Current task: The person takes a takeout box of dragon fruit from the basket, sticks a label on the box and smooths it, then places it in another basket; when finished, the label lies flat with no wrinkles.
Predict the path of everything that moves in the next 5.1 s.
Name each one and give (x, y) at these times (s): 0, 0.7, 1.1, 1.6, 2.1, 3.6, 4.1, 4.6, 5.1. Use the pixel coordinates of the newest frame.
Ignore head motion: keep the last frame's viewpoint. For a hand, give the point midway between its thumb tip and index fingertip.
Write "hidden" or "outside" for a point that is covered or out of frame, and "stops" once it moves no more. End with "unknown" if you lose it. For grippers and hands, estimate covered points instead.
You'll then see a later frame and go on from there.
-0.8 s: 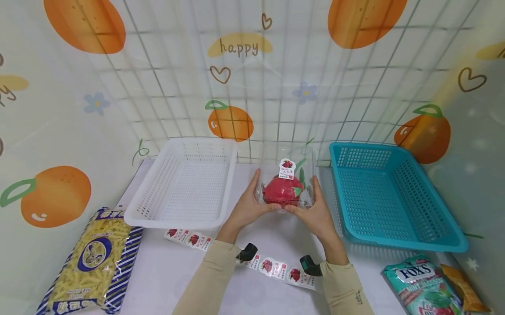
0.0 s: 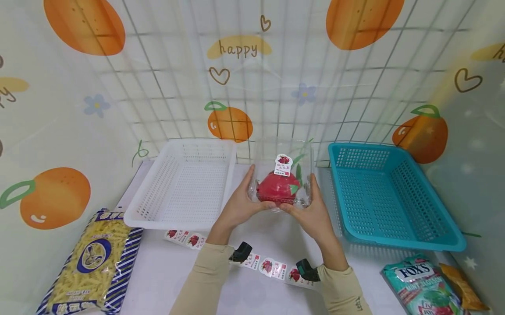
clear takeout box of dragon fruit with label: (282, 177) (272, 175) (266, 175) (251, 173) (230, 172) (190, 172) stops
left hand: (263, 183) (254, 180) (246, 181) (231, 180) (210, 179) (169, 181) stops
right hand: (295, 186) (286, 186) (280, 187) (264, 184) (242, 183) (205, 185) stops

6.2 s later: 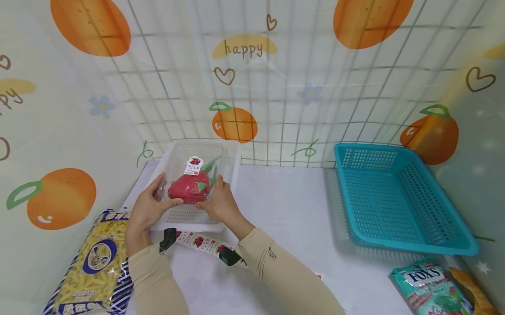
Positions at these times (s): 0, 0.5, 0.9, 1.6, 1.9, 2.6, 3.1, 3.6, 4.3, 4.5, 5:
left hand: (172, 185) (173, 186) (173, 186) (173, 188) (173, 189) (173, 191) (174, 192) stops

